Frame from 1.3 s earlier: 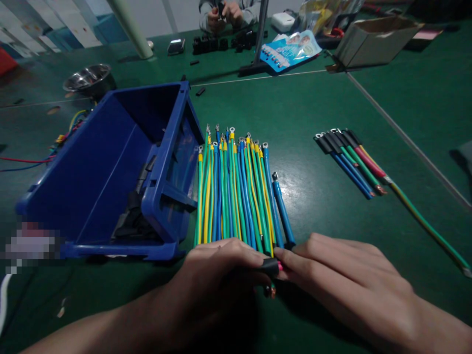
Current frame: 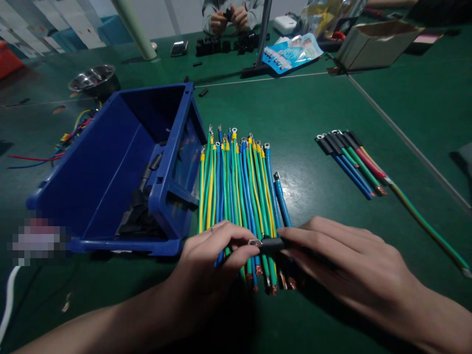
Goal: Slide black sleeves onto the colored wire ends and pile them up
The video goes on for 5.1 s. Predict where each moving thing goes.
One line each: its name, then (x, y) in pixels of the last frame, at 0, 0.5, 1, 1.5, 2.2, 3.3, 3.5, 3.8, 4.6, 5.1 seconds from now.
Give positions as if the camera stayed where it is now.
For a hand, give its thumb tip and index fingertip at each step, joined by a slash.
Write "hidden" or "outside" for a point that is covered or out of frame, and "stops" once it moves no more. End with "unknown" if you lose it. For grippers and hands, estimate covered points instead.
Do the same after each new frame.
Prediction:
left hand: (246, 245)/(255, 251) (246, 242)/(251, 238) (246, 247)/(256, 252) (246, 252)/(257, 258) (248, 248)/(256, 255) (241, 256)/(256, 260) (244, 249)/(255, 265) (246, 249)/(257, 261) (244, 259)/(268, 270) (244, 253)/(263, 260)
right hand: (295, 254)/(278, 237) (308, 240)/(285, 234) (301, 248)/(284, 235) (296, 248)/(279, 237) (302, 238)/(282, 233) (300, 243)/(281, 231) (299, 249)/(283, 233) (295, 247)/(280, 235) (301, 247)/(281, 238) (298, 246)/(278, 231)

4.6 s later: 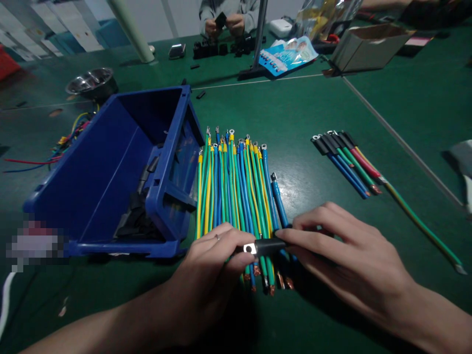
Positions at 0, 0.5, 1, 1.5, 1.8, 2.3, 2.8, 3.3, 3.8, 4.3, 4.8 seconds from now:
red wire with ring terminal: (286, 244) (284, 236) (287, 236) (315, 213) (315, 208) (304, 221) (301, 219) (301, 220) (295, 215) (292, 201) (299, 186)
black sleeve: (270, 247) (268, 240) (269, 240) (295, 199) (296, 194) (295, 194) (293, 191) (292, 192) (288, 187) (285, 175) (286, 161)
left hand: (241, 259)/(265, 269) (242, 253)/(261, 260) (244, 251)/(255, 261) (253, 269)/(266, 261) (253, 275)/(276, 250) (269, 291)/(275, 251) (262, 287)/(274, 253) (267, 294)/(271, 256) (269, 292)/(278, 237) (269, 290)/(276, 237) (259, 281)/(273, 237)
right hand: (297, 247)/(278, 238) (295, 245)/(275, 231) (296, 239)/(281, 233) (309, 219)/(309, 215) (308, 212)/(316, 213) (306, 228)/(313, 232) (303, 233)/(303, 233) (301, 232)/(302, 234) (299, 232)/(291, 225) (300, 229)/(288, 214) (314, 214)/(292, 194)

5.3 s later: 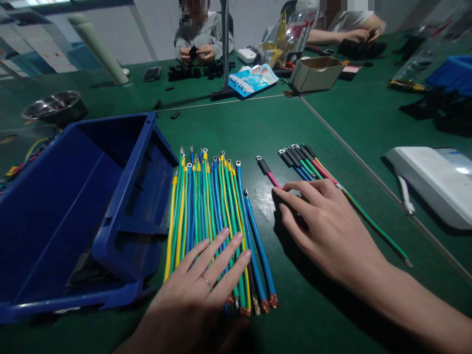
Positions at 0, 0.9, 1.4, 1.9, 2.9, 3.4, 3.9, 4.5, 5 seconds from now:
red wire with ring terminal: (277, 185) (301, 172) (316, 170) (324, 167) stops
black sleeve: (263, 166) (285, 160) (300, 156) (308, 155) stops
short blue wire with ring terminal: (260, 246) (260, 246) (260, 246) (260, 246) (260, 246) (260, 246) (261, 248) (264, 225) (247, 219)
bunch of black-sleeved colored wires: (308, 167) (313, 164) (325, 163) (333, 160) (332, 167) stops
left hand: (234, 303)/(250, 256) (237, 306)/(248, 256) (239, 304)/(249, 255) (238, 307)/(249, 255) (244, 312)/(249, 255) (238, 309)/(248, 259) (248, 341)/(235, 251) (243, 314)/(234, 256) (250, 338)/(237, 256)
right hand: (281, 209)/(274, 193) (306, 176)/(323, 165) (321, 171)/(339, 166) (330, 167)/(350, 158) (264, 311)/(239, 219) (263, 317)/(241, 219) (276, 332)/(249, 213) (274, 285)/(251, 209) (262, 247)/(243, 219)

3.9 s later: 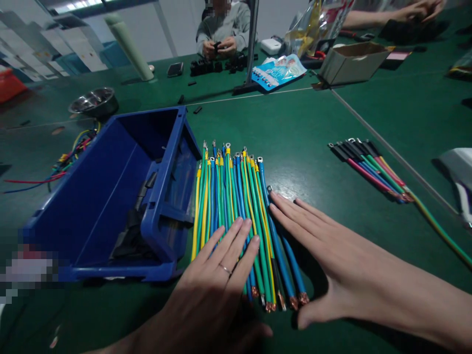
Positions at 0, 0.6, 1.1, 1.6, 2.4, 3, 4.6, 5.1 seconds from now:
short blue wire with ring terminal: (287, 246) (293, 223) (273, 216) (276, 198) (276, 198) (276, 198) (296, 216) (300, 216)
left hand: (271, 332)/(259, 245) (268, 306)/(258, 250) (275, 330)/(262, 250) (256, 294)/(265, 252) (262, 305)/(261, 254) (260, 301)/(268, 258) (280, 317)/(279, 259) unknown
right hand: (301, 329)/(276, 209) (305, 283)/(278, 205) (289, 244)/(269, 215) (290, 250)/(272, 224) (283, 286)/(256, 243) (282, 263)/(258, 232) (295, 225)/(280, 198) (304, 227)/(300, 226)

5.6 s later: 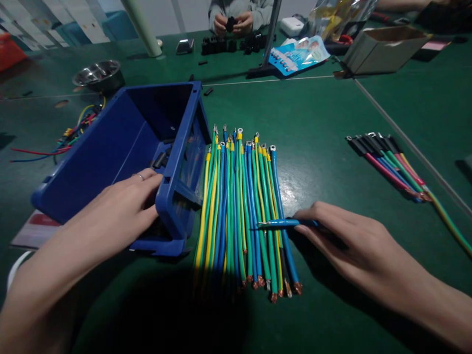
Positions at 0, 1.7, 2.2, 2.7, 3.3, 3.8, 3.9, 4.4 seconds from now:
short blue wire with ring terminal: (296, 223) (314, 228) (316, 226) (318, 222) (319, 223) (315, 223) (315, 224) (302, 245)
left hand: (174, 188)/(175, 192) (178, 201)/(184, 198) (180, 206)/(179, 221) (167, 210)/(155, 230) unknown
right hand: (303, 235)/(292, 228) (308, 229)/(321, 236) (313, 227)/(324, 236) (315, 224)/(324, 232) (316, 225)/(327, 235) (312, 224)/(322, 234) (311, 226)/(321, 235) (302, 243)/(314, 257)

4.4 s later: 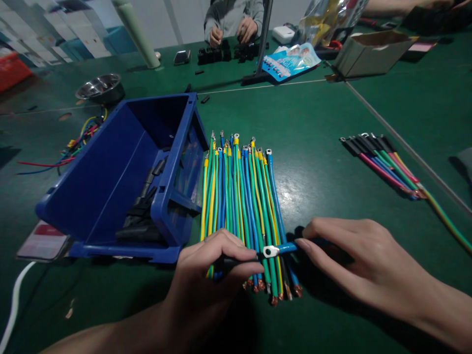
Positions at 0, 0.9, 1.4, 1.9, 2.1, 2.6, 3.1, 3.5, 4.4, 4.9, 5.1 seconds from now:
short blue wire with ring terminal: (299, 247) (284, 263) (295, 243) (292, 248) (292, 248) (288, 251) (295, 237) (293, 241) (292, 257) stops
black sleeve: (242, 260) (251, 271) (250, 249) (250, 256) (250, 256) (251, 258) (263, 241) (265, 245) (274, 257) stops
left hand: (261, 267)/(255, 266) (278, 288)/(272, 274) (263, 263)/(259, 235) (260, 258)/(263, 249) (257, 261)/(264, 248) (262, 267)/(266, 253) (234, 244)/(243, 237) (240, 245)/(249, 243) (257, 257)/(257, 256) (250, 253)/(257, 262) (252, 252)/(256, 262)
right hand: (299, 245)/(312, 258) (291, 263)/(297, 279) (298, 251)/(297, 245) (293, 252)/(294, 246) (295, 251)/(295, 247) (292, 258)/(293, 257) (300, 246)/(308, 245) (296, 251)/(303, 252) (290, 267)/(278, 251) (293, 266)/(279, 252) (292, 265)/(275, 250)

